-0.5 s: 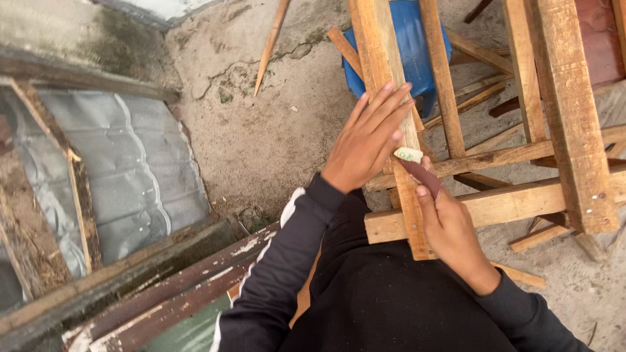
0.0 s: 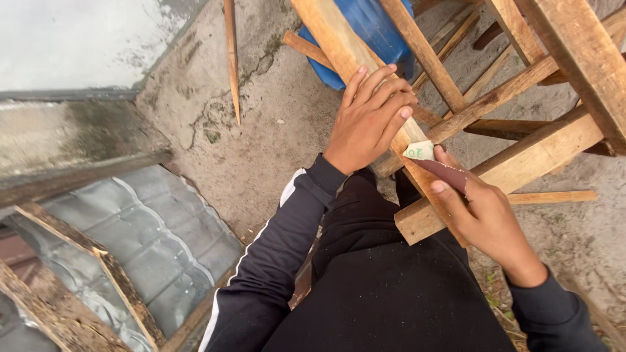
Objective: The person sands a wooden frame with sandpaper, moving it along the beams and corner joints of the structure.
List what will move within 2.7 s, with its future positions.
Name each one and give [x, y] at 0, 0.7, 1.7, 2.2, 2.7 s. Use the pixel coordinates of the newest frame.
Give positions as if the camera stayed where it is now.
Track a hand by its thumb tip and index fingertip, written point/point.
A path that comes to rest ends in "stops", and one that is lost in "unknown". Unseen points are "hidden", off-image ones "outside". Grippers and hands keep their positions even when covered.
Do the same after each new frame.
folded piece of sandpaper: [433, 164] [425, 163] [403, 175] [380, 173] [372, 186]
left hand: [408, 110]/[412, 100] [404, 103]/[412, 91] [384, 112]/[389, 108] [385, 119]/[389, 111] [373, 124]/[374, 119]
right hand: [437, 185]/[431, 160] [414, 184]/[437, 149] [381, 196]/[403, 154] [386, 159]/[399, 163] [400, 151]/[402, 161]

